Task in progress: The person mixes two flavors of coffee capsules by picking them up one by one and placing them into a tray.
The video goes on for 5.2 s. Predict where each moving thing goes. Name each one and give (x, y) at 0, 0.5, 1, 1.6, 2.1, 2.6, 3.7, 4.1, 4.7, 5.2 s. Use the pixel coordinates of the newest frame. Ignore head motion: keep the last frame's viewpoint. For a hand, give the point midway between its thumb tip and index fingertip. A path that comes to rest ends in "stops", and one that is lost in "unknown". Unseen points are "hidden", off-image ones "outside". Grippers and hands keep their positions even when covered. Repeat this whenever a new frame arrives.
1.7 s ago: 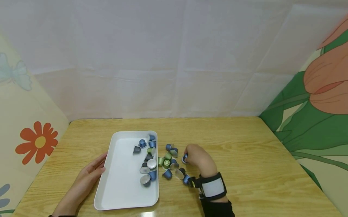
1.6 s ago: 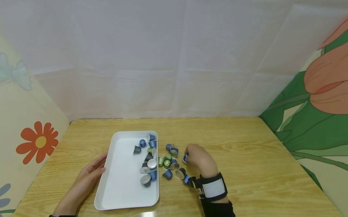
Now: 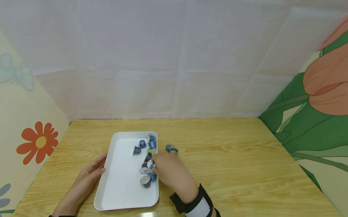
blue coffee capsule: (153, 168) (145, 174) (142, 178) stops
right hand: (160, 169) (152, 175) (151, 175) (150, 175) (143, 176) (149, 181) (184, 173) (189, 176) (191, 182) (193, 181)

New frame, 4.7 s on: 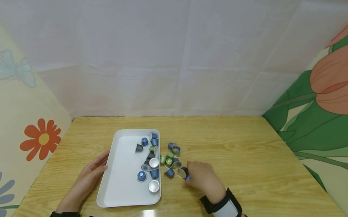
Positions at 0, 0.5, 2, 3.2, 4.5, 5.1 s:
blue coffee capsule: (188, 177) (188, 176) (178, 174) (152, 183) (140, 199) (140, 199)
right hand: (193, 181) (195, 180) (185, 176) (158, 184) (152, 189) (157, 189)

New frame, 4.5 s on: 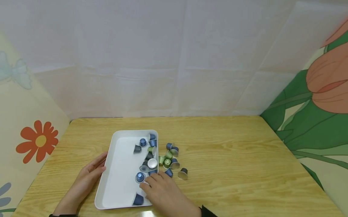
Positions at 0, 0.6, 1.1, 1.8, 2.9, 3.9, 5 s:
dark gray coffee capsule: (183, 174) (183, 174) hidden hidden (182, 174) (182, 174) (186, 165)
right hand: (151, 190) (156, 190) (169, 181) (185, 174) (190, 175) (190, 175) (193, 168)

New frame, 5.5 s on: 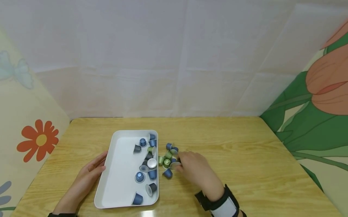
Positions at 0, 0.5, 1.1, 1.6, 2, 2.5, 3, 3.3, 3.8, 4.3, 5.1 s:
dark gray coffee capsule: (177, 163) (168, 160) (148, 165) (137, 177) (134, 184) stops
right hand: (185, 167) (172, 163) (152, 166) (144, 177) (141, 182) (142, 181) (146, 175) (152, 166) (160, 158) (169, 153) (174, 152)

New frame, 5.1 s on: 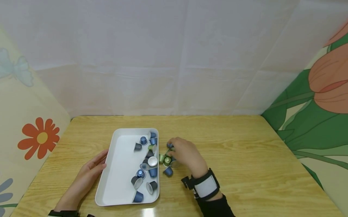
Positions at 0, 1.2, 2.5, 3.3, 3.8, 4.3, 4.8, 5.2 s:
blue coffee capsule: hidden (174, 151) (168, 152) (163, 155) hidden hidden hidden hidden
right hand: (175, 150) (181, 155) (173, 151) (168, 156) (161, 162) (152, 173) (150, 183) (149, 187)

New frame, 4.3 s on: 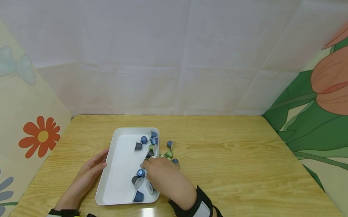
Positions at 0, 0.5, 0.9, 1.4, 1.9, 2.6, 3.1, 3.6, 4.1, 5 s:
right hand: (153, 173) (150, 183) (150, 187) (148, 187) (154, 178) (173, 163) (178, 160) (180, 164) (181, 167) (182, 167)

